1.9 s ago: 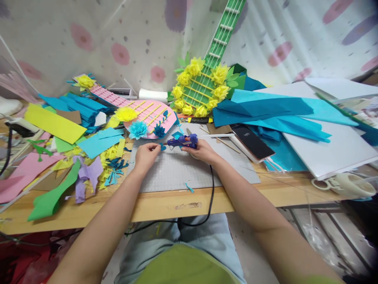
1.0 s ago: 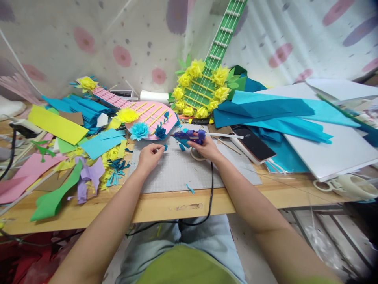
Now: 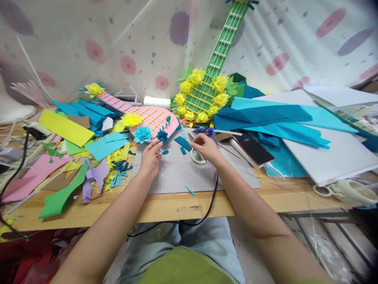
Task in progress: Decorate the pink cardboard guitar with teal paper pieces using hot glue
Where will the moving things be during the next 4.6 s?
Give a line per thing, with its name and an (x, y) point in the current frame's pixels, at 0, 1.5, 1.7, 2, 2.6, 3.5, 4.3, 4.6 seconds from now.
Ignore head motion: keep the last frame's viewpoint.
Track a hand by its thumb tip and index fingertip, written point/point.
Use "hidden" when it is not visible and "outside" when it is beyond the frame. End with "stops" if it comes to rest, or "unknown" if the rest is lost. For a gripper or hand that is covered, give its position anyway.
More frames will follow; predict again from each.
small teal paper leaf: (161, 143) (176, 138) (171, 140) (167, 140) (166, 139) (168, 139) hidden hidden
left hand: (165, 143)/(160, 142) (165, 138)/(169, 121) (164, 137)/(165, 119) (161, 136)/(162, 119) (161, 136)/(161, 119) (165, 142)/(166, 122) (160, 144)/(161, 144) (167, 153)/(163, 152)
right hand: (188, 143)/(194, 144) (177, 137)/(179, 133) (174, 140)/(176, 135) (168, 142)/(172, 136) (167, 140)/(170, 136) (170, 135)/(172, 134) (183, 137)/(183, 138) (197, 149)/(200, 150)

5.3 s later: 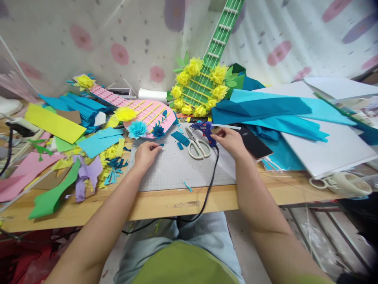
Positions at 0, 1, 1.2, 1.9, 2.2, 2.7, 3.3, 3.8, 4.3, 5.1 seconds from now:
blue hot glue gun: (204, 128) (207, 123) (192, 137) (186, 142) (185, 141) (207, 124) (205, 129) stops
small teal paper leaf: (162, 145) (162, 145) (162, 145) (162, 145) (163, 145) (162, 144) (162, 139) (167, 139) (170, 119) (169, 129)
left hand: (160, 147)/(159, 147) (160, 145)/(160, 146) (161, 146)/(160, 147) (162, 146)/(161, 147) (163, 146)/(162, 148) (162, 145)/(161, 145) (165, 140)/(159, 138) (168, 133)/(165, 134) (154, 127)/(145, 113) (159, 132)/(152, 113)
right hand: (212, 136)/(216, 137) (201, 129)/(201, 132) (186, 143)/(187, 142) (180, 148)/(180, 144) (181, 148)/(180, 143) (199, 129)/(202, 130) (202, 141)/(211, 140) (167, 135)/(169, 134) (173, 121)/(175, 121) (171, 132)/(170, 128)

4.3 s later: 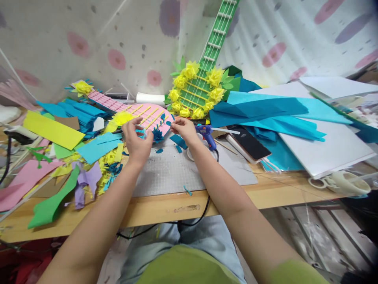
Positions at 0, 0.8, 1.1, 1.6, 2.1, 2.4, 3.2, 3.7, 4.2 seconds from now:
small teal paper leaf: (169, 123) (168, 133) (164, 136) (162, 136) (163, 134) (163, 133) (162, 132) hidden hidden
left hand: (153, 132)/(143, 118) (158, 136)/(151, 118) (157, 137)/(150, 119) (157, 137)/(150, 120) (157, 136)/(149, 120) (156, 137)/(149, 120) (157, 137)/(149, 120) (149, 134)/(141, 121) (137, 138)/(143, 143)
right hand: (171, 125)/(173, 125) (170, 136)/(169, 132) (167, 137)/(166, 134) (164, 138)/(164, 133) (164, 135)/(164, 132) (165, 139)/(161, 132) (162, 138)/(160, 130) (171, 123)/(173, 118) (191, 152)/(191, 152)

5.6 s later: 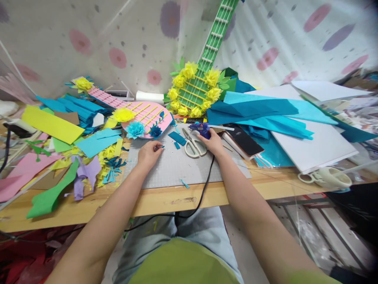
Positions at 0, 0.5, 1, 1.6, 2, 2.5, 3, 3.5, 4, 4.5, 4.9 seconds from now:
blue hot glue gun: (201, 128) (201, 127) (201, 128) (198, 127) (185, 138) (184, 139) (184, 139) (184, 140) (205, 125) (202, 127) (200, 128)
small teal paper leaf: (162, 147) (165, 145) (163, 144) (162, 143) (162, 142) (162, 143) (163, 143) (163, 143) (160, 141) stops
left hand: (162, 149)/(162, 146) (164, 147)/(162, 149) (161, 145)/(162, 145) (161, 144)/(162, 148) (161, 144)/(163, 147) (162, 144)/(163, 148) (163, 145)/(164, 148) (163, 144)/(163, 147) (161, 141)/(162, 147) (160, 138)/(162, 139) (160, 135)/(162, 138)
right hand: (197, 135)/(202, 131) (198, 135)/(202, 131) (197, 135)/(202, 132) (192, 134)/(193, 136) (182, 144)/(184, 145) (181, 145)/(182, 143) (180, 145)/(180, 141) (181, 146)/(180, 142) (199, 130)/(201, 131) (199, 129)/(207, 129) (195, 131)/(200, 141)

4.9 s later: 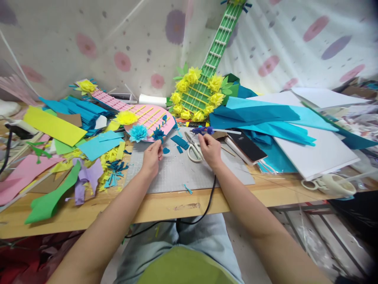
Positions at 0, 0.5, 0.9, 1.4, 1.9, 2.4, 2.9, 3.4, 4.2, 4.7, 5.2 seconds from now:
small teal paper leaf: (162, 143) (163, 143) (164, 143) (172, 140) (166, 143) (163, 142) stops
left hand: (164, 139)/(166, 142) (165, 139)/(164, 147) (165, 140)/(166, 146) (164, 144)/(157, 125) (160, 142)/(156, 122) (158, 137)/(151, 119) (157, 136)/(149, 119) (158, 136)/(149, 119) (158, 136)/(149, 120) (158, 141)/(153, 121) (157, 140)/(154, 121)
right hand: (199, 135)/(203, 145) (163, 142)/(165, 145) (163, 141)/(165, 142) (175, 142)/(174, 139) (167, 144)/(169, 139) (163, 144)/(167, 138) (162, 142)/(166, 138) (161, 141)/(166, 137) (164, 141)/(168, 136) stops

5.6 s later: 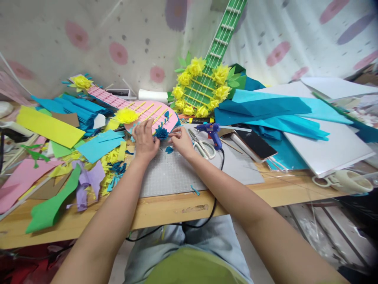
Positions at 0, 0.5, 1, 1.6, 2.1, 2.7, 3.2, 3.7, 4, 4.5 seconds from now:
blue hot glue gun: (211, 129) (211, 129) (210, 128) (213, 129) (199, 141) (198, 140) (198, 140) (203, 140) (213, 128) (209, 129)
small teal paper leaf: (169, 149) (170, 149) (171, 149) (172, 145) (173, 145) (173, 146) (174, 146) (173, 144) stops
left hand: (156, 138)/(153, 119) (169, 153)/(169, 150) (169, 150)/(168, 150) (175, 146)/(168, 145) (176, 147)/(169, 145) (176, 147)/(169, 146) (176, 148)/(170, 146) (176, 145)/(169, 145) (173, 143)/(170, 140) (173, 142)/(170, 142)
right hand: (172, 138)/(173, 133) (205, 147)/(205, 145) (209, 139)/(215, 135) (206, 133)/(206, 141) (194, 146)/(196, 148) (193, 147)/(195, 148) (194, 147)/(196, 148) (198, 146)/(200, 145) (207, 131)/(208, 134) (208, 135)/(217, 133)

